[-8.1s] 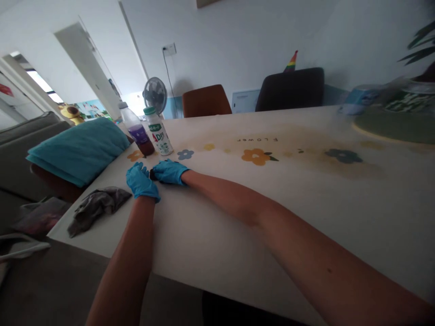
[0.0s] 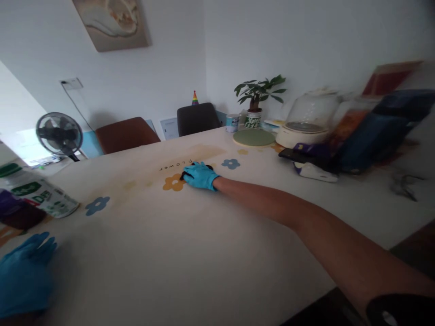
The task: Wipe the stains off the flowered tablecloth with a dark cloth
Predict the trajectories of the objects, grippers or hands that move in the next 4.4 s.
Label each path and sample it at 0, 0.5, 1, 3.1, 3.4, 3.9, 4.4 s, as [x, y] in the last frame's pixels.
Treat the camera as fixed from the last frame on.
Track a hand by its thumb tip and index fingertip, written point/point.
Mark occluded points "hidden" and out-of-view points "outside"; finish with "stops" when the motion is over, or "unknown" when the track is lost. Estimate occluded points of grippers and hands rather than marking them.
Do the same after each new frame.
small black wiping cloth: [196, 173] [128, 198] [141, 197] [131, 231] [176, 225] [219, 199] [143, 216]
right hand: [184, 178]/[184, 176] [102, 213]/[99, 201] [126, 209]/[122, 203] [110, 261]/[104, 246] [169, 250]/[158, 237] [213, 214]/[201, 203] [129, 239]/[122, 225]

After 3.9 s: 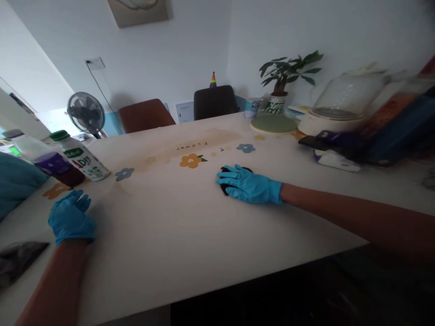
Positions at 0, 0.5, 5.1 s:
small black wiping cloth: [232, 179] [163, 187] [170, 200]
left hand: [89, 217]/[87, 200] [88, 212]/[87, 197] [69, 190]/[84, 182]
right hand: [225, 191]/[215, 182] [152, 202]/[145, 192] [165, 209]/[157, 209]

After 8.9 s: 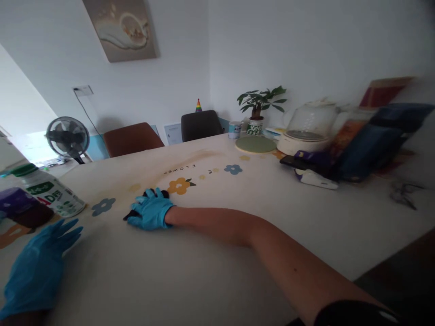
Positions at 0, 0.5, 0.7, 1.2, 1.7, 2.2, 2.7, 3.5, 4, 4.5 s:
small black wiping cloth: [146, 206] [176, 204] [210, 198] [191, 192] [117, 204] [145, 188] [201, 174] [172, 222] [106, 225] [105, 242]
right hand: [126, 224]/[132, 211] [168, 216]/[163, 210] [203, 207]/[195, 200] [181, 201]/[176, 193] [102, 213]/[102, 215] [135, 196]/[134, 199] [194, 176]/[192, 175] [173, 231]/[159, 233] [94, 236]/[88, 233] [92, 261]/[82, 258]

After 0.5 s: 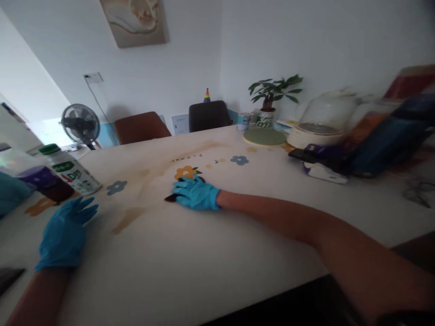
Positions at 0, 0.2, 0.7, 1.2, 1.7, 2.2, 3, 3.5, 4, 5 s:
small black wiping cloth: [184, 190] [216, 186] [198, 180] [129, 187] [155, 174] [207, 164] [179, 205] [120, 204] [120, 219] [187, 187]
right hand: [176, 200]/[171, 195] [209, 194]/[201, 188] [188, 188]/[183, 181] [116, 194]/[116, 196] [145, 181]/[144, 184] [201, 165]/[199, 165] [180, 213]/[167, 214] [110, 213]/[104, 210] [110, 233]/[101, 231] [177, 197]/[172, 191]

